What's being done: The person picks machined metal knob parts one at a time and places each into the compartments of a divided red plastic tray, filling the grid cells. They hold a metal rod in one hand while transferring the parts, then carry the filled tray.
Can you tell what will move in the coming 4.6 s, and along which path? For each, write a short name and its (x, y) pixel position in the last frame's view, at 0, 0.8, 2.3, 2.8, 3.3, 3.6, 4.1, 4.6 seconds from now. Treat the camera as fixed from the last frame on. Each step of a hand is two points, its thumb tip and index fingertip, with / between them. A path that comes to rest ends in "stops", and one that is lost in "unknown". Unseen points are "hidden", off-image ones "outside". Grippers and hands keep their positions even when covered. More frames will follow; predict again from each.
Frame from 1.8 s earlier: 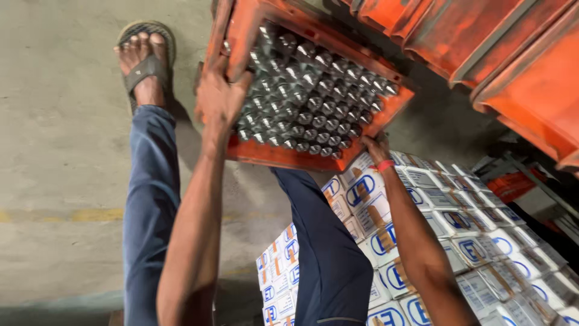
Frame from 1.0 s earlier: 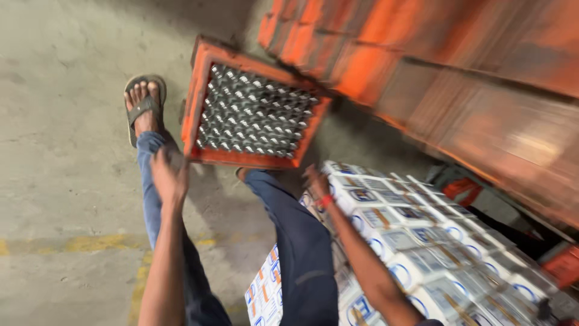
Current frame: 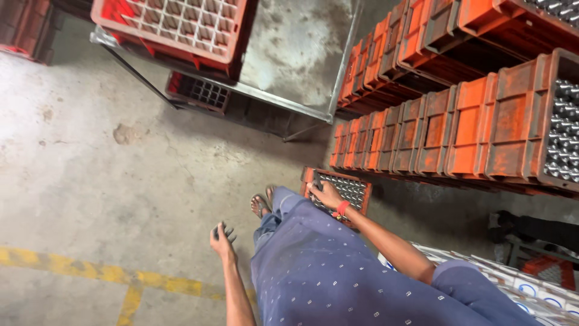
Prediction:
red tray with mostly empty divider grid: (176, 23) outside (305, 34) (295, 26) stops
metal rod tool: (317, 181) (257, 32) (354, 93) (345, 82) (202, 98) (192, 90) (137, 16) outside
left hand: (217, 214)/(220, 212) (125, 89)/(114, 86) (256, 75)/(244, 60) (158, 101)/(144, 102) (119, 171)/(114, 178) (74, 105)/(72, 108) (61, 125)/(64, 129) outside
right hand: (302, 180)/(305, 192) (236, 22)/(253, 28) (339, 85)/(343, 90) (342, 67)/(331, 76) (183, 90)/(187, 102) (176, 75)/(175, 92) outside/(113, 21) outside

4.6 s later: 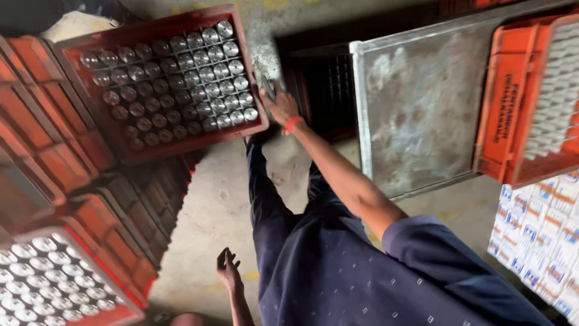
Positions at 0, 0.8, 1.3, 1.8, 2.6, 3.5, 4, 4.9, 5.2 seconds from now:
red tray with mostly empty divider grid: (538, 100) (538, 100) (538, 100) (538, 100) (538, 100) (563, 97) (550, 97) (535, 95) (540, 95)
red tray filled with metal knobs: (165, 86) (216, 112) (225, 138) (308, 198) (397, 120) (405, 133) (369, 126) (388, 126) (393, 127)
metal rod tool: (269, 91) (286, 146) (309, 160) (397, 212) (412, 199) outside outside (563, 65) (565, 64)
left hand: (225, 236)/(224, 231) (163, 84)/(125, 51) (173, 105)/(168, 105) (249, 178)/(241, 169) (423, 51)/(392, 30) (391, 123)/(382, 120) (331, 193)/(315, 182) (348, 185)/(330, 189) (347, 187)/(335, 188)
right hand: (244, 78)/(260, 72) (260, 141)/(279, 140) (283, 162)/(291, 156) (377, 215)/(382, 213) (397, 190)/(390, 195) outside/(575, 136) outside (542, 79)/(562, 34) (542, 76)/(563, 32)

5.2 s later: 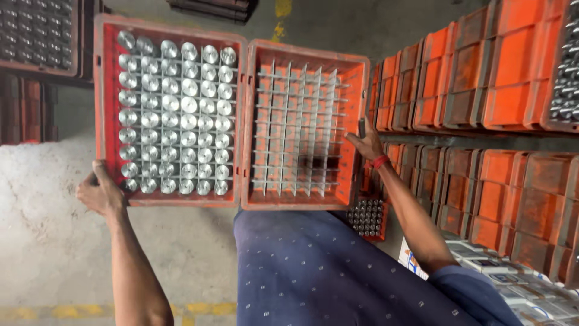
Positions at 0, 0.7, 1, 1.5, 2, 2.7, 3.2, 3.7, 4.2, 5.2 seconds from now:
metal rod tool: (362, 129) (351, 177) (322, 190) (308, 209) (306, 183) (329, 180) (327, 169) (337, 182) (319, 179) (332, 182)
machined metal knob: (221, 187) (221, 187) (221, 187) (221, 196) (247, 200) (303, 207) (286, 204) (259, 192) stops
machined metal knob: (204, 187) (204, 187) (204, 187) (204, 187) (204, 187) (204, 187) (204, 187) (204, 187) (240, 195) (299, 207)
left hand: (95, 152)/(101, 160) (204, 194)/(203, 182) (218, 191)/(229, 178) (215, 207)/(221, 187) (260, 201)/(253, 199) (309, 214)/(302, 204) (293, 212)/(280, 195) (239, 201)/(242, 188) (224, 178)/(211, 166) (304, 215)/(299, 202)
right hand: (338, 129)/(365, 105) (362, 158)/(351, 162) (307, 181)/(295, 186) (292, 198)/(283, 200) (285, 178)/(284, 174) (306, 183)/(302, 178) (308, 164)/(306, 159) (319, 173)/(317, 165) (299, 174)/(298, 168) (309, 181)/(309, 176)

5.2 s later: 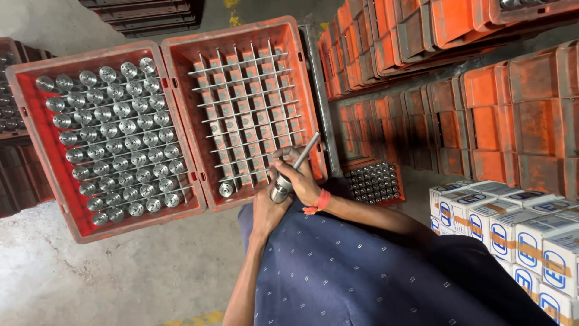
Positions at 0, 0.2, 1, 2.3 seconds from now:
metal rod tool: (301, 158) (304, 164) (322, 162) (322, 157)
machined metal knob: (279, 193) (284, 193) (242, 184) (242, 184)
machined metal knob: (166, 185) (166, 185) (180, 195) (305, 185)
left hand: (288, 198)/(282, 187) (295, 199)/(286, 187) (199, 194)/(192, 189) (305, 194)/(296, 180)
right hand: (277, 164)/(276, 158) (279, 171)/(275, 167) (301, 160)/(299, 155) (298, 162)/(296, 156)

